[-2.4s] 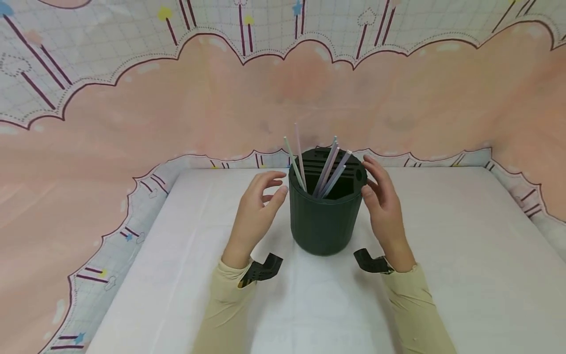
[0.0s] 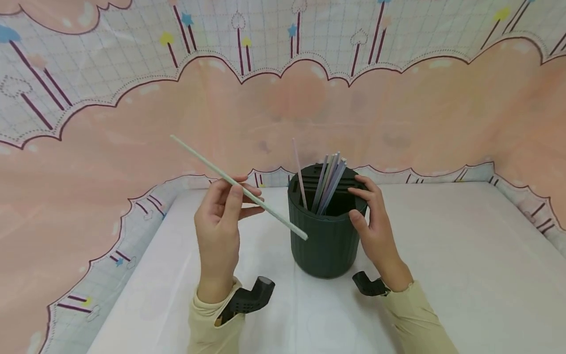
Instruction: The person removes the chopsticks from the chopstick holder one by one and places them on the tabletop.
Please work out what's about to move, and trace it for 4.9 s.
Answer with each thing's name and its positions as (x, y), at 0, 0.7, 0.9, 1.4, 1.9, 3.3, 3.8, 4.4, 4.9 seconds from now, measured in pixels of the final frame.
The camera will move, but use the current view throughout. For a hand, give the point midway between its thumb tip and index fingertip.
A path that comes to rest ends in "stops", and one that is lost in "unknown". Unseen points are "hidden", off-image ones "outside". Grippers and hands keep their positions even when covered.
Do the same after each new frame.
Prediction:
pale green straw-like chopstick: (239, 187) (274, 227) (275, 235) (273, 249) stops
blue straw-like chopstick: hidden hidden hidden hidden hidden hidden hidden (309, 197) (219, 189)
left hand: (240, 182) (271, 211) (271, 219) (266, 229) (268, 232) (319, 204) (321, 206) (306, 201) (224, 184)

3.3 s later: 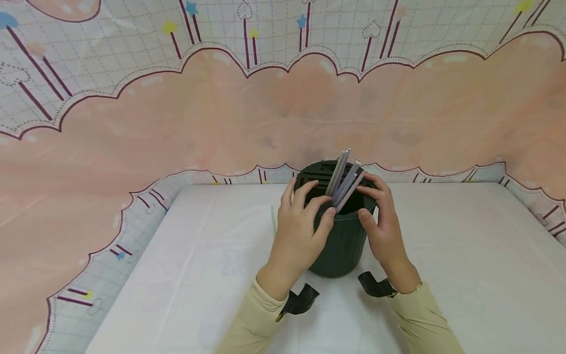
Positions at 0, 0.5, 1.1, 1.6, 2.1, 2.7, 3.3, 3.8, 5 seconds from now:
blue straw-like chopstick: hidden hidden (318, 198) (225, 190) (260, 188) (286, 230) (284, 247) stops
left hand: (326, 204) (329, 207) (314, 202) (230, 184) (252, 176) (279, 204) (276, 222) (279, 226) (329, 207)

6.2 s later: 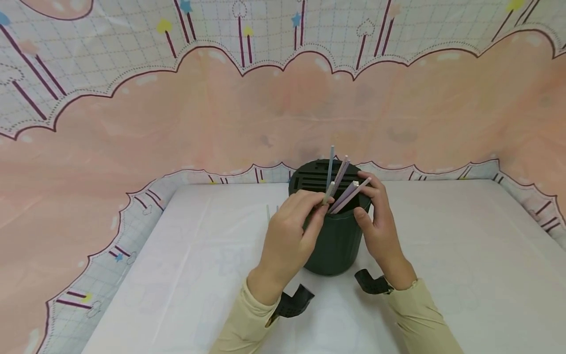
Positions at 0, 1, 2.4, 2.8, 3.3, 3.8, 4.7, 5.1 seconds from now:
pale green straw-like chopstick: (327, 197) (211, 183) (262, 241) (263, 248) stops
left hand: (323, 204) (215, 178) (254, 216) (257, 230) (258, 223) (271, 206) (321, 200) (328, 209)

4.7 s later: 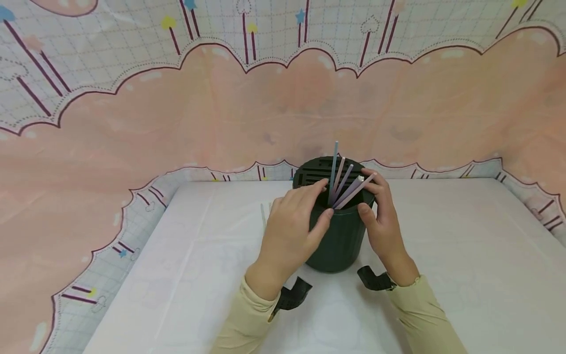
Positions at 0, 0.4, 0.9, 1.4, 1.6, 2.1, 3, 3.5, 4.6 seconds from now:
purple straw-like chopstick: (347, 193) (342, 196) (332, 195) (294, 193) (260, 191) (229, 184) (262, 199) (255, 219) (265, 242)
left hand: (324, 197) (332, 206) (324, 202) (293, 196) (258, 188) (229, 179) (260, 202) (254, 225) (267, 235)

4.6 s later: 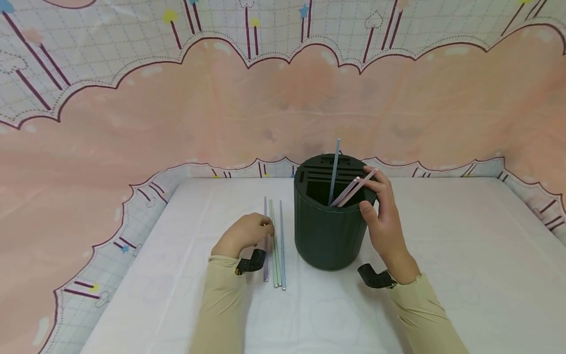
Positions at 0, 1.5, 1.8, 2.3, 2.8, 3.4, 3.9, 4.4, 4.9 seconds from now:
purple straw-like chopstick: (265, 239) (270, 221) stops
purple straw-like chopstick: (341, 193) (339, 194) (328, 189) (319, 184) (250, 137) (268, 170) (263, 203) (261, 224) (259, 240)
left hand: (268, 231) (327, 205) (323, 200) (313, 194) (234, 168) (258, 175) (257, 190) (254, 206) (253, 219)

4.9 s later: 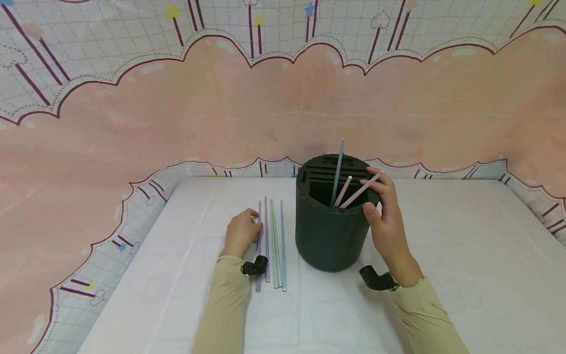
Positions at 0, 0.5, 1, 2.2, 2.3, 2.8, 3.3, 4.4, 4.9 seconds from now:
pink straw-like chopstick: (342, 192) (342, 192) (342, 192) (342, 194) (339, 192) (327, 193) (250, 182) (253, 223) (253, 245)
left hand: (253, 219) (266, 217) (290, 204) (331, 214) (330, 211) (327, 204) (266, 182) (250, 205) (247, 224)

